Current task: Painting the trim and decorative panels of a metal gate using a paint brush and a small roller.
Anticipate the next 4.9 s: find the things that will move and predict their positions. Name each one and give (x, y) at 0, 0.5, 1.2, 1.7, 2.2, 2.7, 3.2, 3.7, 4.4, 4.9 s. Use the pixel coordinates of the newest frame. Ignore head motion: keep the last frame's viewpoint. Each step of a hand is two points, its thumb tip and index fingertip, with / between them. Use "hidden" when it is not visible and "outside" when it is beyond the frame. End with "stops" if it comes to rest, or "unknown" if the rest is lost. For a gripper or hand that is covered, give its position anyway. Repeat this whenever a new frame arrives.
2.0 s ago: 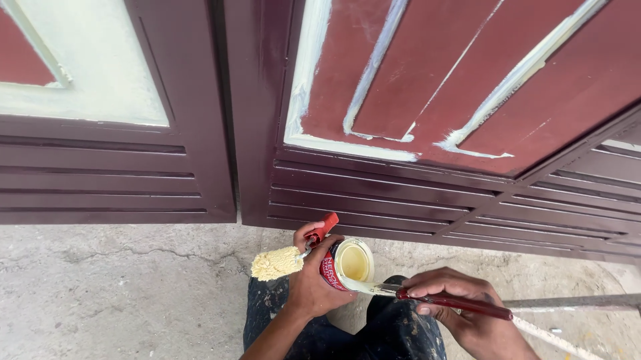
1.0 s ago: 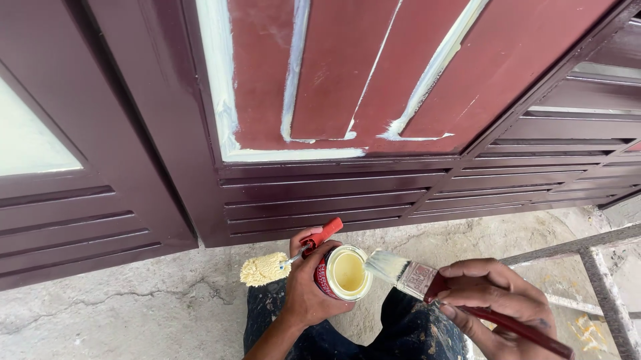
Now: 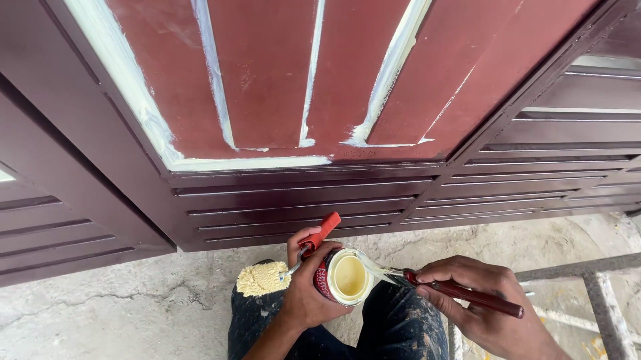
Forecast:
paint brush with dark red handle: (431, 283) (453, 260) (466, 253) (457, 252) (445, 271) (442, 275) (436, 289) (431, 280) (427, 275) (422, 274)
small red can of cream paint: (343, 276) (354, 268) (368, 254) (360, 254) (356, 256) (347, 254) (345, 258) (346, 256) (346, 264) (344, 268)
small paint roller with red handle: (289, 266) (303, 270) (315, 248) (306, 252) (306, 263) (300, 263) (295, 261) (295, 260) (295, 265) (291, 267)
left hand: (358, 301)/(342, 251) (375, 290)/(351, 246) (383, 273)/(364, 229) (380, 278)/(357, 232) (379, 272)/(345, 227) (367, 270)/(333, 228) (363, 275)/(336, 234) (365, 280)/(338, 235) (367, 287)/(339, 239) (361, 292)/(337, 243)
right hand: (423, 297)/(421, 280) (449, 268)/(445, 260) (460, 268)/(457, 249) (452, 264)/(447, 250) (435, 270)/(434, 269) (445, 268)/(439, 269) (434, 303)/(428, 290) (434, 289)/(428, 275) (421, 287)/(416, 276) (414, 290)/(410, 278)

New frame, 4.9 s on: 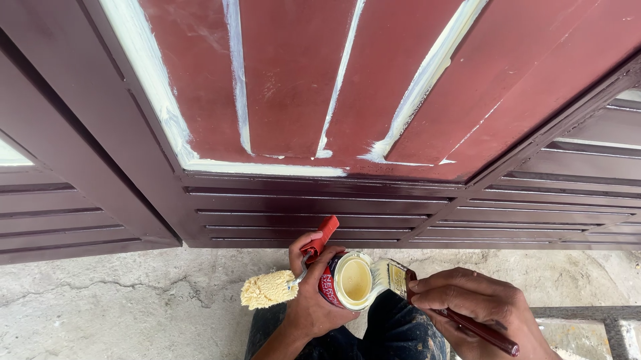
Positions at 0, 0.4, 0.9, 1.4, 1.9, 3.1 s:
paint brush with dark red handle: (431, 298) (414, 298) (448, 313) (449, 307) (426, 292) (441, 313)
small red can of cream paint: (348, 281) (347, 282) (348, 282) (349, 282) (350, 285) (361, 281)
small paint roller with red handle: (293, 274) (292, 274) (292, 271) (295, 272) (297, 273) (308, 263)
left hand: (363, 307)/(343, 254) (359, 311)/(343, 257) (360, 310)/(344, 258) (363, 310)/(346, 257) (367, 310)/(348, 257) (379, 308)/(365, 260)
right hand: (420, 313)/(417, 301) (417, 316)/(414, 311) (455, 337)/(452, 333) (440, 320)/(443, 310) (414, 306)/(415, 291) (451, 316)/(452, 309)

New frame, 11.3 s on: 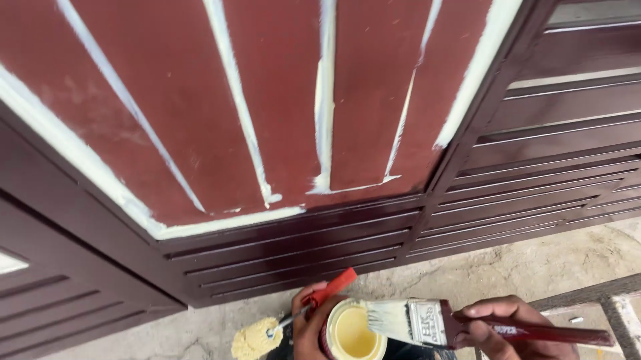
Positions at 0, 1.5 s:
paint brush with dark red handle: (471, 328) (436, 334)
right hand: (478, 316)/(476, 312) outside/(435, 344)

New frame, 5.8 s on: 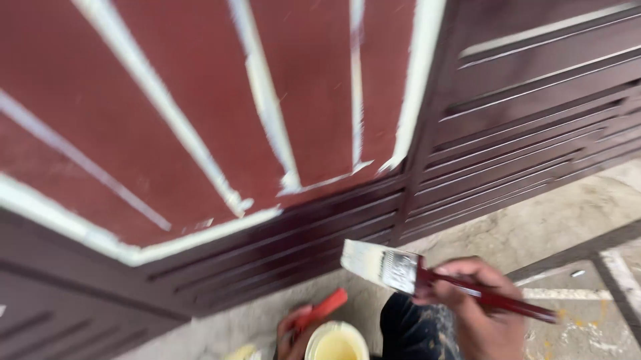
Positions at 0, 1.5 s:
paint brush with dark red handle: (438, 280) (416, 329)
small red can of cream paint: (337, 345) (318, 328)
small paint roller with red handle: (287, 330) (258, 333)
left hand: (343, 352)/(330, 329) (343, 339)/(315, 304)
right hand: (441, 283)/(440, 272) outside/(415, 358)

